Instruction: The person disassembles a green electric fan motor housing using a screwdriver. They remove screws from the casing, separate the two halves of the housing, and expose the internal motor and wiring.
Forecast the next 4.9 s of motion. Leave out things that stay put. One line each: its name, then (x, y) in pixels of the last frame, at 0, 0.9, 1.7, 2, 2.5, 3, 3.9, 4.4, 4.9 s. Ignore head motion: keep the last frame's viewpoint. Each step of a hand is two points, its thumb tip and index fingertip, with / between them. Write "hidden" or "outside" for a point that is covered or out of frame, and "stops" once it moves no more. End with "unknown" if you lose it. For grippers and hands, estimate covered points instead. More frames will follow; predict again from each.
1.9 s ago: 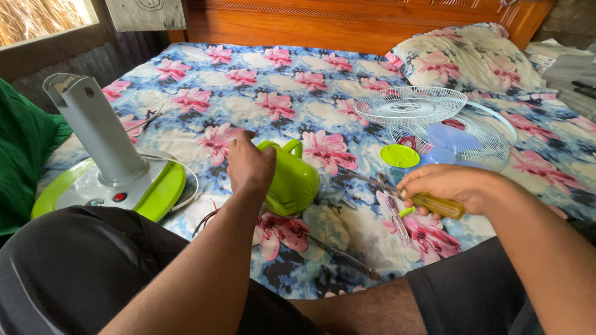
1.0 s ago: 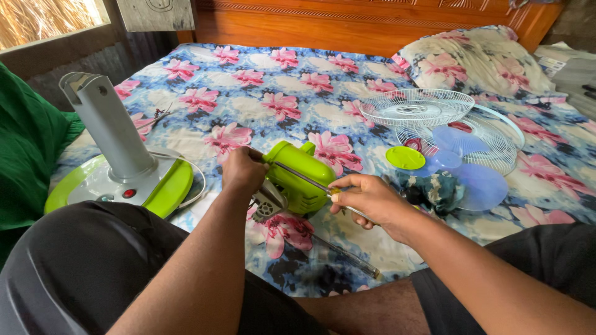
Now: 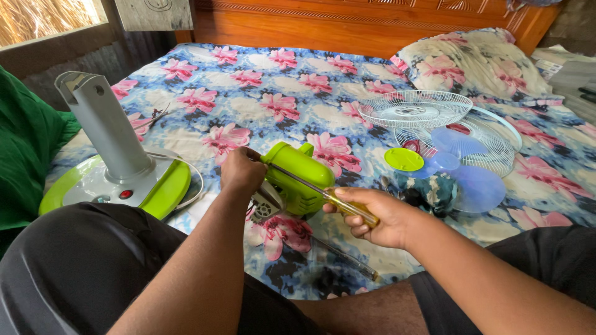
right hand: (340, 191)/(330, 195) (327, 200)/(324, 194) (329, 207)/(323, 195) (364, 184)/(349, 194) (353, 203)/(340, 204) (350, 202)/(342, 179) (344, 194)/(331, 205) (361, 182)/(333, 203) (341, 200)/(338, 207)

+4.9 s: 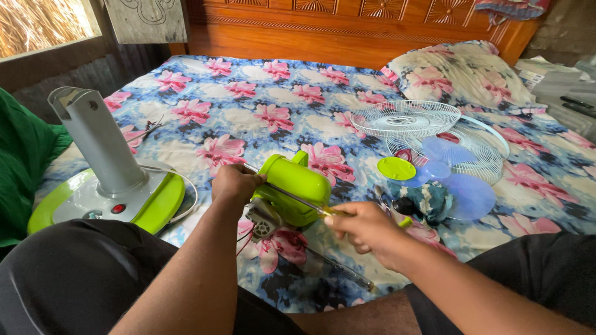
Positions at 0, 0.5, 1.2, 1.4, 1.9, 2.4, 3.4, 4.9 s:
right hand: (335, 210)/(332, 217) (332, 208)/(331, 206) (336, 202)/(332, 199) (341, 202)/(324, 208) (340, 197)/(331, 206) (330, 206)/(330, 203) (340, 208)/(329, 206) (343, 204)/(335, 208)

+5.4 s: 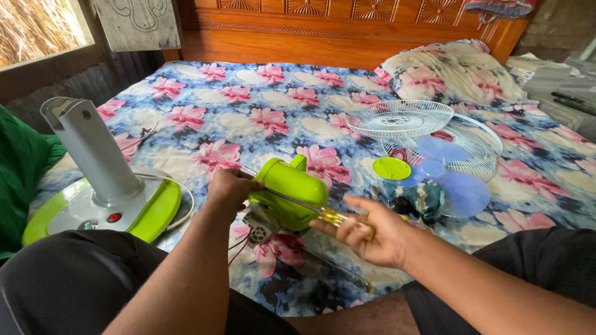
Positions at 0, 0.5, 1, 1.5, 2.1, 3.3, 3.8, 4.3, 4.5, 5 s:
yellow-handled screwdriver: (317, 210) (321, 199) (318, 212) (320, 207) (320, 206) (320, 205) (321, 203) (321, 215) (322, 214) (334, 207)
right hand: (338, 200)/(326, 212) (346, 194)/(332, 201) (335, 209)/(327, 213) (341, 199)/(333, 207) (347, 197)/(336, 206) (343, 201)/(340, 210) (337, 217)/(335, 200) (334, 231)/(334, 214) (334, 228)/(332, 208) (350, 222)/(338, 203)

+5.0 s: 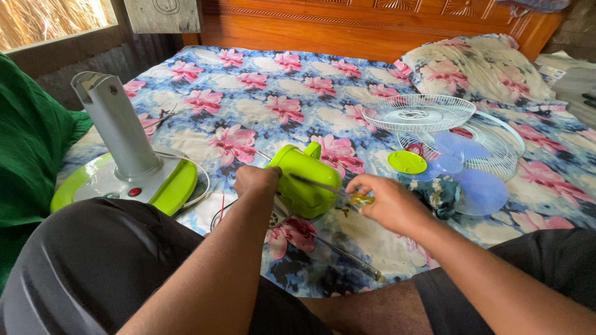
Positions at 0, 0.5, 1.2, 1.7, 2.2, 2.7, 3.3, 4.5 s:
yellow-handled screwdriver: (346, 195) (374, 170) (367, 176) (366, 176) (358, 185) (359, 184) (357, 185) (355, 187)
right hand: (362, 211)/(351, 191) (380, 191)/(378, 169) (374, 193)/(370, 174) (373, 192)/(370, 173) (365, 199)/(363, 182) (365, 199)/(362, 182) stops

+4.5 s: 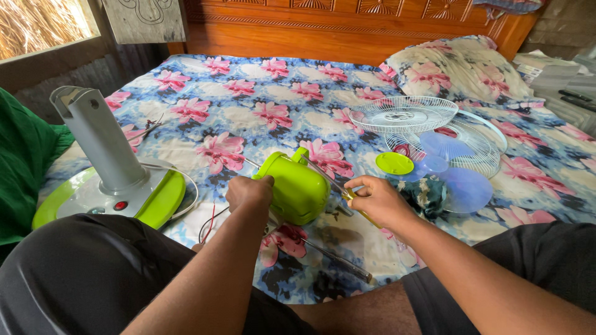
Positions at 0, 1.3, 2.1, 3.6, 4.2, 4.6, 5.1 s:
yellow-handled screwdriver: (344, 191) (340, 192) (327, 207) (326, 204) stops
right hand: (349, 204)/(347, 188) (347, 206)/(343, 189) (345, 212)/(330, 206) (333, 213)/(334, 200) (332, 211)/(335, 194) (327, 213)/(328, 200) (325, 203)/(328, 200)

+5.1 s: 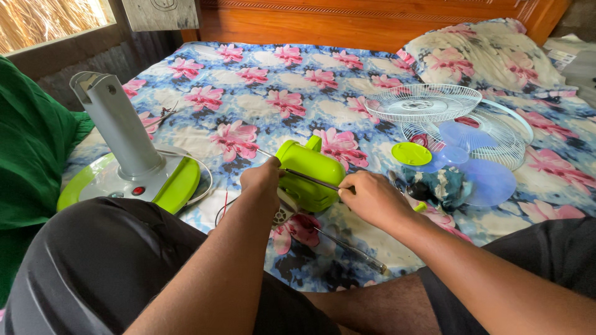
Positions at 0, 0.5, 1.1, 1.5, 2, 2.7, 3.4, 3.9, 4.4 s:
green fan motor housing: (307, 176) (308, 177) (303, 171) (307, 176) (308, 174) (305, 183) (307, 156) (300, 184) (287, 192)
yellow-handled screwdriver: (339, 189) (365, 182) (378, 188) (402, 190) (399, 184) (369, 195) (366, 182) (365, 193) (357, 185)
left hand: (279, 162)/(280, 174) (286, 170)/(272, 180) (352, 183)/(351, 173) (314, 166)/(307, 149) (342, 191)/(298, 148) (307, 148)/(268, 138) (297, 112)/(282, 131) (269, 129)/(268, 148) (271, 161)/(238, 156)
right hand: (340, 192)/(342, 189) (361, 184)/(364, 185) (359, 175)/(361, 184) (387, 186)/(393, 192) (395, 182)/(391, 176) (357, 185)/(361, 195) (366, 158)/(361, 171) (352, 175)/(347, 178) (352, 192)/(345, 176)

